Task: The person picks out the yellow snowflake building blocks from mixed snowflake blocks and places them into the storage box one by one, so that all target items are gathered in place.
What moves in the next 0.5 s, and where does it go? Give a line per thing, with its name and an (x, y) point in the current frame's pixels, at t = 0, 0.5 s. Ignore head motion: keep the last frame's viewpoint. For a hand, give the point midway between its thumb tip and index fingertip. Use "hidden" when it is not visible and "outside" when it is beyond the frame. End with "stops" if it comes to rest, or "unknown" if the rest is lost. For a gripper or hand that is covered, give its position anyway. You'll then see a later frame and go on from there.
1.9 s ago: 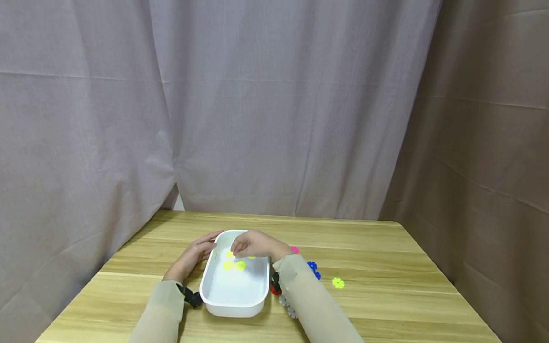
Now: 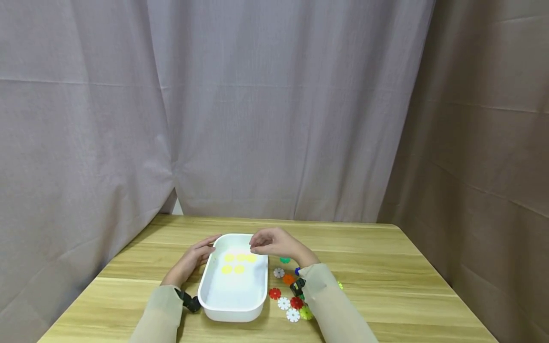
right hand: (261, 247) (280, 244)

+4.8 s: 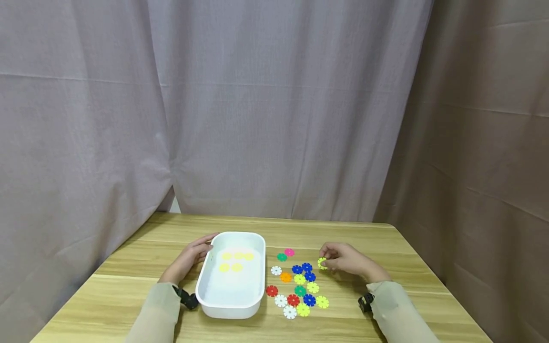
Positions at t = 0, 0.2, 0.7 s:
yellow snowflake block: (323, 263) (315, 259) (300, 255)
right hand: (330, 260) (322, 257) (308, 252)

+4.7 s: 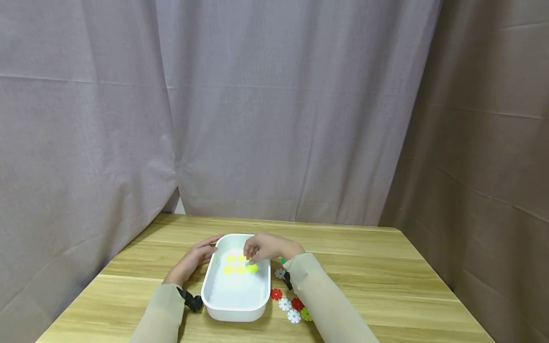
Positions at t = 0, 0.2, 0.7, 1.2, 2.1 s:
right hand: (257, 259) (255, 259) (253, 257) (257, 253) (268, 250)

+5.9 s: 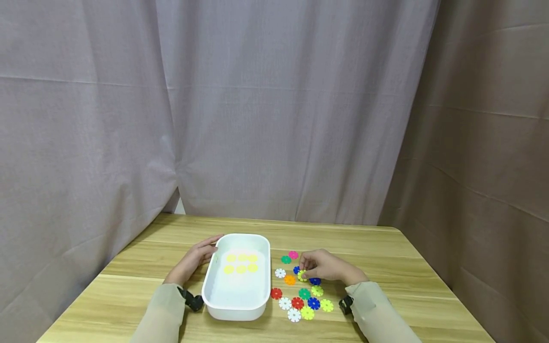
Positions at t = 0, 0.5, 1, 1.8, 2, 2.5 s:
yellow snowflake block: (303, 275) (303, 274) (302, 274) (301, 272) (296, 268) (278, 257)
right hand: (310, 272) (310, 271) (310, 271) (309, 269) (304, 265) (287, 254)

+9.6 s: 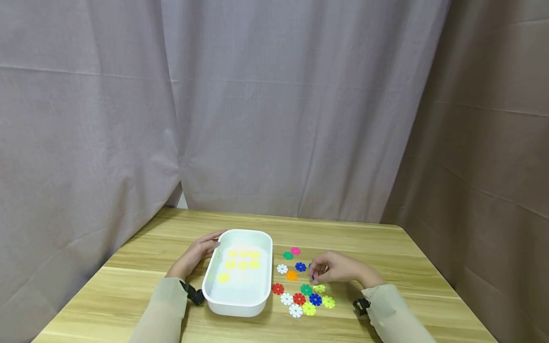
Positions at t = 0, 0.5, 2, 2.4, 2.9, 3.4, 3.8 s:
yellow snowflake block: (319, 288) (318, 287) (316, 276) (314, 271) (314, 270) (307, 264) (291, 256)
right hand: (321, 279) (327, 285) (323, 275) (321, 269) (321, 268) (314, 262) (299, 253)

